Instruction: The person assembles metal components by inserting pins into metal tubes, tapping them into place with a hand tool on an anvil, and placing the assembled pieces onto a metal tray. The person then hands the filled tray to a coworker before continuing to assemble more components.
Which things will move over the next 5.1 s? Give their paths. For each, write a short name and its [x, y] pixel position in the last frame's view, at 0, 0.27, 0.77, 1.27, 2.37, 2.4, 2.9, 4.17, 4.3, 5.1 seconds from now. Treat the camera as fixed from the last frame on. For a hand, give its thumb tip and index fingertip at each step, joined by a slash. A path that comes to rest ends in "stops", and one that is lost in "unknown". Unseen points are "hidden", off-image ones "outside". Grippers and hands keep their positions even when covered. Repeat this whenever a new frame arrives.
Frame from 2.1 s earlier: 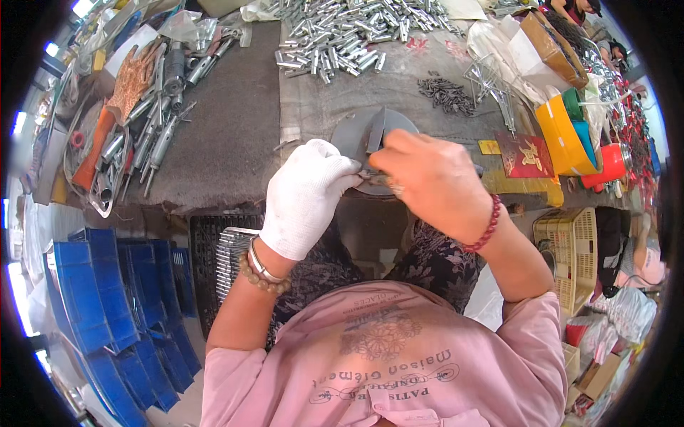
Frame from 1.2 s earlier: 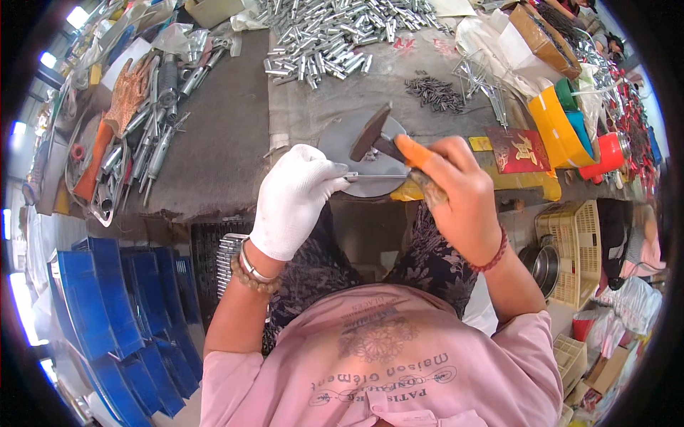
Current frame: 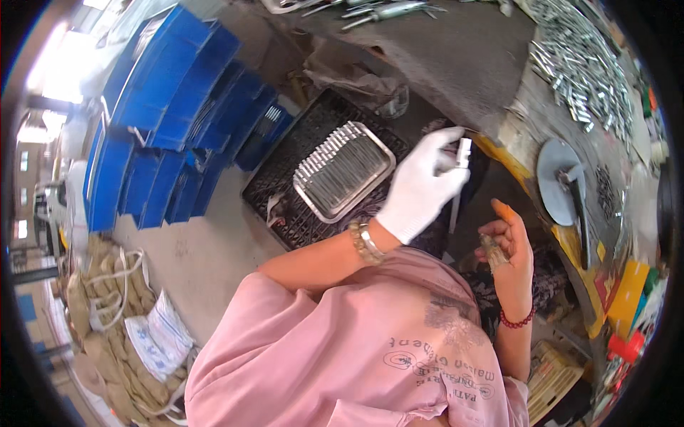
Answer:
metal tube with attached rod: [462, 171] [313, 179] [305, 186] hidden hidden hidden hidden hidden hidden hidden
bunch of silver tubes: hidden hidden hidden hidden hidden hidden [543, 77] [536, 91] [535, 93] [550, 96]
left hand: [463, 173]/[455, 134] [323, 180]/[311, 167] [306, 178]/[294, 170] [278, 163]/[279, 155] [532, 75]/[536, 57] [541, 72]/[544, 53] [554, 59]/[548, 46] [546, 60]/[542, 55] [536, 60]/[535, 56] [476, 75]/[488, 43]
right hand: [486, 247]/[492, 205] [476, 243]/[474, 206] [475, 239]/[472, 207] [474, 240]/[471, 215] [484, 252]/[489, 223] [487, 253]/[492, 223] [588, 190]/[599, 162] [555, 75]/[560, 65] [547, 75]/[555, 65] [588, 180]/[590, 143]

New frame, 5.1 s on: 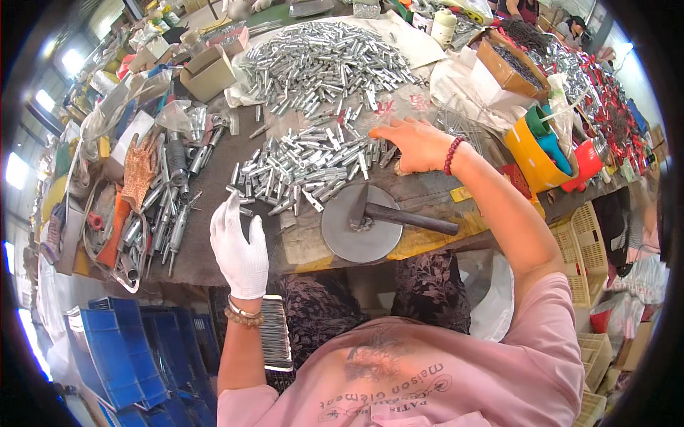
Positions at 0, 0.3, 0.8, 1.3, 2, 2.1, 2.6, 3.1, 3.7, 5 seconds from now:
bunch of silver tubes: [308, 165] [301, 169] [287, 173] [293, 169] [281, 171] [275, 173] [288, 174] stops
silver metal tube: hidden hidden hidden hidden hidden hidden hidden [297, 233] [337, 238] [344, 245]
thin metal rod: hidden hidden hidden hidden hidden hidden hidden hidden [459, 149] [365, 242]
left hand: [254, 222]/[237, 195] [258, 224]/[238, 196] [275, 230]/[263, 196] [276, 230]/[259, 194] [285, 232]/[271, 201] [301, 231]/[289, 209] [310, 221]/[299, 212] [304, 237]/[300, 229] [338, 245]/[331, 236] [337, 252]/[338, 241]
right hand: [401, 164]/[377, 136] [376, 161]/[345, 141] [294, 179]/[275, 169] [364, 146]/[361, 129] [306, 185]/[293, 176] [294, 184]/[277, 172] [399, 236]/[388, 225] [464, 154]/[470, 142] [471, 163]/[468, 148] [386, 242]/[378, 239]

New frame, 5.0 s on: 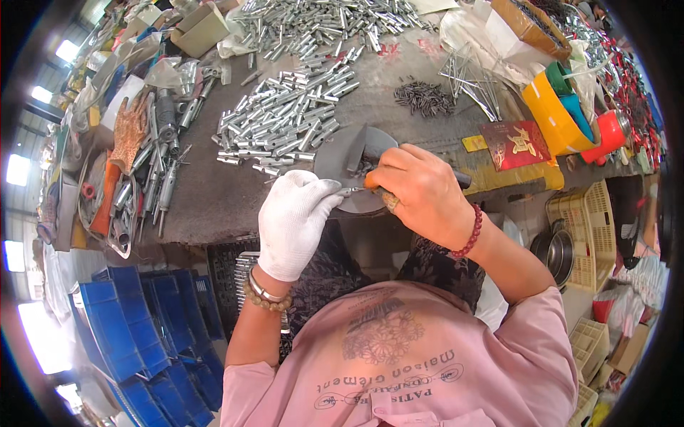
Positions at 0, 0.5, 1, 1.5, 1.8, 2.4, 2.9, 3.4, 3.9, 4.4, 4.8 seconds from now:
small dark hammer: [372, 154] [372, 154] [372, 154] [372, 154] [372, 154] [372, 154] [372, 154] [372, 154] [390, 152] [379, 163] [398, 159]
silver metal tube: [340, 192] [341, 195] [342, 196] [356, 184] [357, 184] [346, 191] [351, 190] [349, 192] [350, 192] [347, 191] [347, 198]
thin metal rod: [363, 189] [355, 193] [378, 188] [378, 184] [377, 186] [374, 186] [366, 188] [374, 187] [382, 186] [379, 185] [375, 204]
small dark pin: hidden hidden hidden hidden hidden [412, 132] [356, 174] [348, 192] hidden hidden hidden
left hand: [332, 200]/[333, 188] [333, 202]/[336, 191] [340, 203]/[338, 191] [355, 190]/[347, 194] [355, 190]/[347, 194] [348, 198]/[339, 195] [344, 201]/[342, 190] [345, 197]/[341, 192] [342, 200]/[341, 186] [337, 200]/[337, 186] [336, 203]/[338, 186]
right hand: [388, 190]/[378, 186] [383, 191]/[368, 185] [444, 118]/[437, 108] [469, 98]/[455, 88] [464, 102]/[452, 91] [420, 143]/[412, 127] [378, 185]/[344, 145] [365, 185]/[315, 162] [422, 172]/[397, 137] [424, 186]/[387, 158] [404, 217]/[403, 204]

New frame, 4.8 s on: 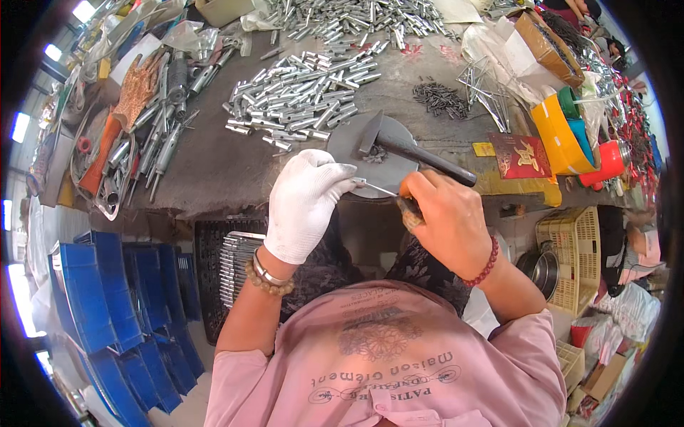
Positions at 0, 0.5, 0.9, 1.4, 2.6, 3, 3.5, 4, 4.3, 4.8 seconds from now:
metal tray filled with assembled parts: [239, 267] [239, 267] [239, 267] [239, 267] [239, 267] [239, 267] [256, 276] [261, 278] [260, 279] [238, 299]
silver metal tube: [356, 181] [356, 177] [323, 190] [231, 271] hidden hidden hidden hidden hidden hidden
thin metal rod: [383, 191] [371, 211] [343, 232] [252, 277] hidden hidden hidden hidden hidden hidden
left hand: [344, 185]/[349, 168] [342, 199]/[327, 164] [329, 213]/[300, 177] [238, 267]/[226, 264] [233, 263]/[222, 259] [201, 283]/[192, 284] [233, 317]/[236, 312] [237, 317]/[244, 306] [237, 321]/[237, 310] [204, 338]/[207, 326]
right hand: [410, 209]/[411, 195] [387, 247]/[375, 227] [365, 257]/[348, 234] [363, 249]/[340, 228] [345, 261]/[333, 244] [319, 268]/[301, 249] [244, 227]/[246, 229] [251, 229]/[253, 225] [251, 230]/[250, 236] [237, 244]/[230, 245]

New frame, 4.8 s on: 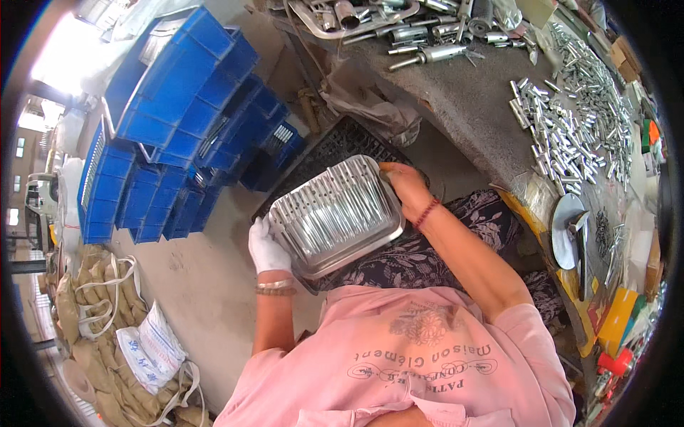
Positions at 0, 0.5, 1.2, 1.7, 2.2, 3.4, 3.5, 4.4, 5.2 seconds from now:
metal tray filled with assembled parts: [336, 217] [388, 235] [599, 164] [613, 107] [598, 84] [598, 84] [598, 83] [595, 78] [600, 69]
left hand: [257, 219]/[270, 211] [249, 178]/[284, 174] [539, 41]/[548, 52] [583, 27]/[590, 34] [570, 20]/[571, 23] [569, 17]/[565, 21] [570, 18]/[567, 22] [568, 19]/[570, 21] [565, 20]/[570, 25]
right hand: [381, 172]/[370, 166] [490, 200]/[468, 182] [646, 202]/[642, 199] [651, 148]/[647, 144] [633, 115]/[629, 110] [633, 114]/[629, 110] [634, 115]/[630, 110] [635, 113]/[633, 110] [628, 107]/[631, 104]

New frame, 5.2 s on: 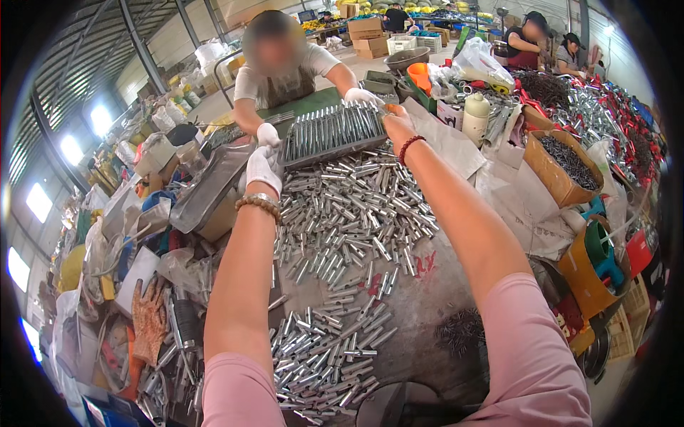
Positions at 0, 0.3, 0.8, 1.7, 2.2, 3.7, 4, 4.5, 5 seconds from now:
empty metal tray: [214, 187] [214, 187] [210, 201] outside outside hidden hidden hidden hidden
thin metal rod: hidden hidden hidden hidden hidden [468, 379] [489, 340] [423, 419] [410, 426]
left hand: [266, 147]/[274, 143] [230, 157]/[260, 159] [205, 240]/[218, 233] outside outside outside/[374, 424] stops
right hand: [382, 119]/[383, 106] [391, 118]/[398, 110] [438, 165]/[416, 159] outside outside [464, 392]/[472, 382] [501, 343]/[499, 334] [423, 426]/[427, 417] [439, 423]/[435, 424]

